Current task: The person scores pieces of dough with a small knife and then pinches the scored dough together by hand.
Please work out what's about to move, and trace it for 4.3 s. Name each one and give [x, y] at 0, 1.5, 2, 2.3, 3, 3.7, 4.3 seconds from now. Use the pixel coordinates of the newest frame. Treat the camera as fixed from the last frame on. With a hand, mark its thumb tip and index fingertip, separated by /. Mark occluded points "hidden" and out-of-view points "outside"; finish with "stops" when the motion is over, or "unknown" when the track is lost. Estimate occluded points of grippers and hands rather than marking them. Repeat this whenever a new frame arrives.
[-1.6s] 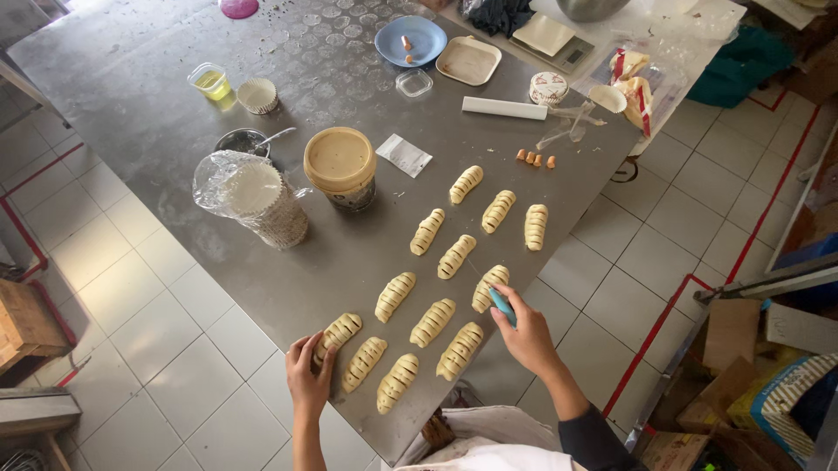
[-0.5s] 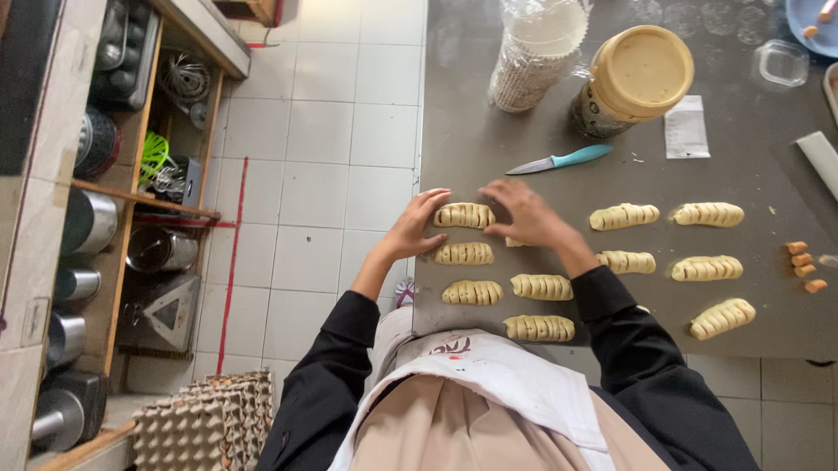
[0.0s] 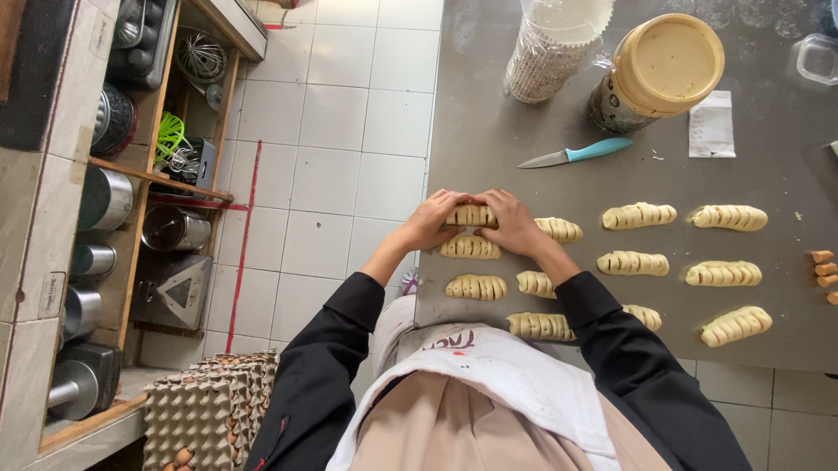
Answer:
scored sausage dough roll: [471, 215] [476, 208] [477, 211] [474, 219] [489, 207] stops
left hand: [460, 231]/[472, 198] [454, 218]/[447, 203] [458, 219]/[451, 213] [460, 228]/[452, 233] [465, 208]/[468, 189] [465, 200]/[465, 186] [474, 182]/[471, 173]
right hand: [478, 231]/[475, 201] [451, 188]/[456, 184] [451, 202]/[444, 196] [454, 222]/[448, 212] [473, 184]/[466, 175] [482, 195]/[483, 185] [490, 183]/[498, 163]

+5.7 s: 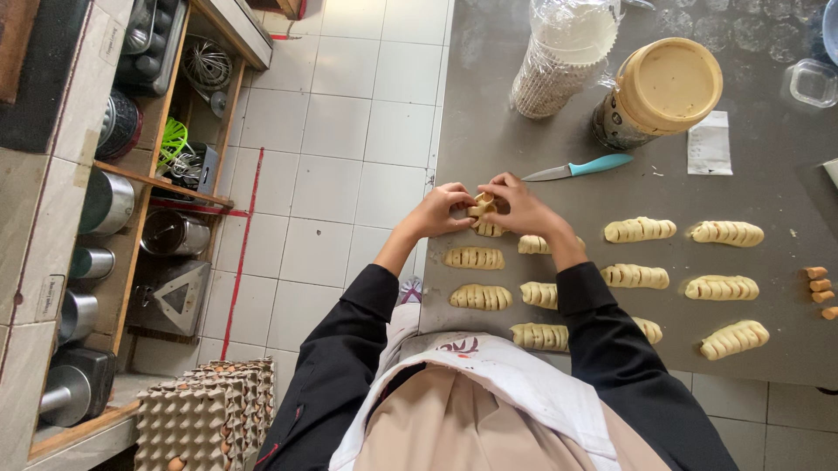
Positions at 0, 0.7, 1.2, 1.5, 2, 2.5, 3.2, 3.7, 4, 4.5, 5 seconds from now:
left hand: [472, 220]/[473, 203] [486, 188]/[477, 191] [475, 201]/[469, 192] [475, 215]/[473, 209] [473, 205]/[466, 208] [497, 230]/[475, 227] [487, 223]/[476, 223] [485, 223]/[476, 217] [482, 219]/[483, 210] [479, 230]/[492, 215] [514, 233]/[499, 219]
right hand: [484, 219]/[480, 189] [496, 194]/[498, 189] [511, 198]/[512, 183] [505, 222]/[504, 212] [509, 198]/[509, 189] [520, 201]/[528, 194] [507, 216]/[515, 211] [492, 228]/[501, 218] [499, 216]/[505, 217] [505, 222]/[515, 216] [510, 210]/[518, 205]

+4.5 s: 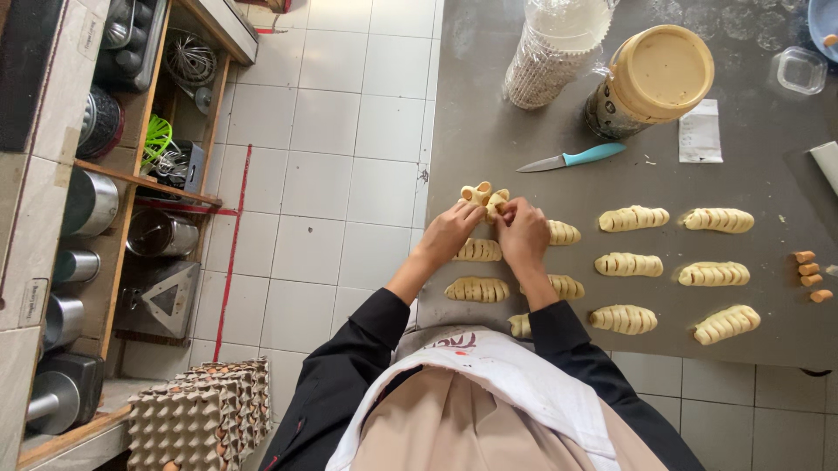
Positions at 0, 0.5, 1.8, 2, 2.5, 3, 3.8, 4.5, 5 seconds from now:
scored sausage dough roll: [484, 201] [484, 201] [485, 206] [485, 203] [483, 212] [475, 220] stops
scored sausage dough roll: [477, 250] [477, 250] [477, 250] [477, 250] [477, 250] [444, 289] [412, 303] [434, 289] [428, 290]
left hand: [470, 226]/[482, 210] [504, 227]/[490, 214] [523, 250]/[510, 224] [504, 230]/[500, 214] [463, 213]/[460, 203] [436, 262]/[442, 242] [430, 280]/[443, 249] [434, 267]/[446, 264] [418, 279]/[420, 268]
right hand: [495, 217]/[506, 210] [501, 205]/[508, 200] [499, 192]/[501, 185] [502, 192]/[499, 181] [512, 213]/[517, 201] [508, 272]/[492, 250] [493, 287]/[479, 257] [502, 261]/[483, 254] [447, 266]/[447, 258]

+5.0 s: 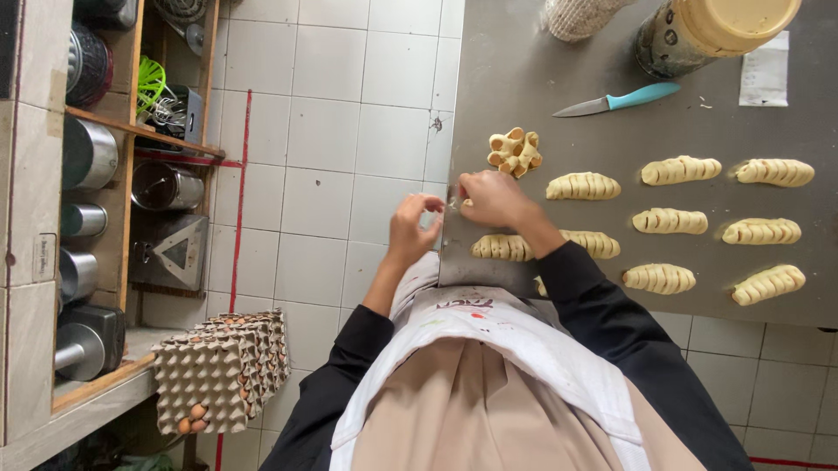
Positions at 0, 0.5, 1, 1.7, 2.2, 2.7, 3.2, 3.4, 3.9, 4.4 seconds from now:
scored sausage dough roll: [471, 205] [476, 206] [473, 195] [491, 195] [492, 192] [494, 201] [492, 203] [497, 200] [498, 197] [494, 191]
left hand: [438, 217]/[440, 205] [470, 221]/[470, 202] [464, 211]/[464, 197] [489, 178]/[478, 168] [475, 209]/[475, 193] [466, 197]/[458, 181] [472, 200]/[481, 180] [506, 225]/[504, 199] [496, 223]/[500, 204] [466, 204]/[469, 193]
right hand: [468, 204]/[468, 196] [467, 188]/[472, 189] [480, 190]/[484, 173] [504, 199]/[511, 185] [488, 223]/[499, 209] [522, 209]/[521, 187] [524, 212]/[505, 190] [519, 211]/[507, 196] [511, 212]/[501, 196] [501, 183]/[506, 169]

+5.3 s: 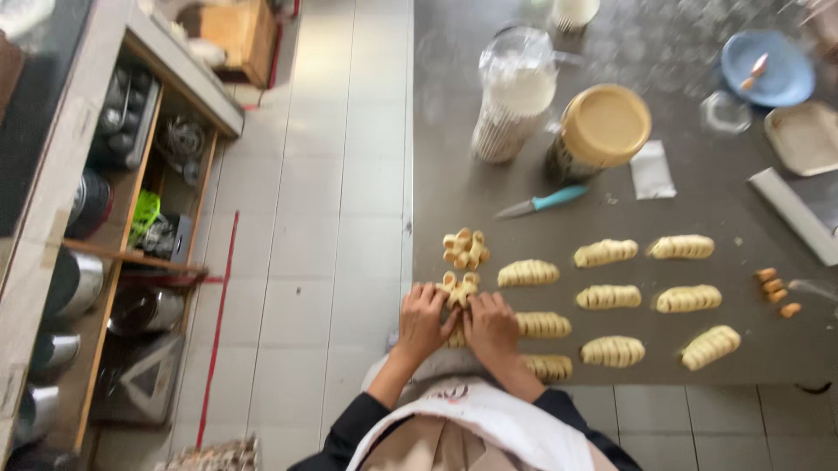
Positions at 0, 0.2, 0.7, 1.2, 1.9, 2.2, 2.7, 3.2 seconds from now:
left hand: [454, 313]/[446, 297] [451, 311]/[449, 298] [449, 305]/[454, 294] [451, 312]/[454, 304] [460, 314]/[465, 301] [465, 317]/[467, 309] [446, 276]/[449, 262] [450, 278]/[441, 276]
right hand: [463, 312]/[469, 301] [460, 313]/[468, 301] [472, 297]/[474, 291] [475, 301]/[469, 293] [499, 291]/[498, 286] [478, 299]/[485, 292] [478, 279]/[480, 277] [456, 273]/[462, 271]

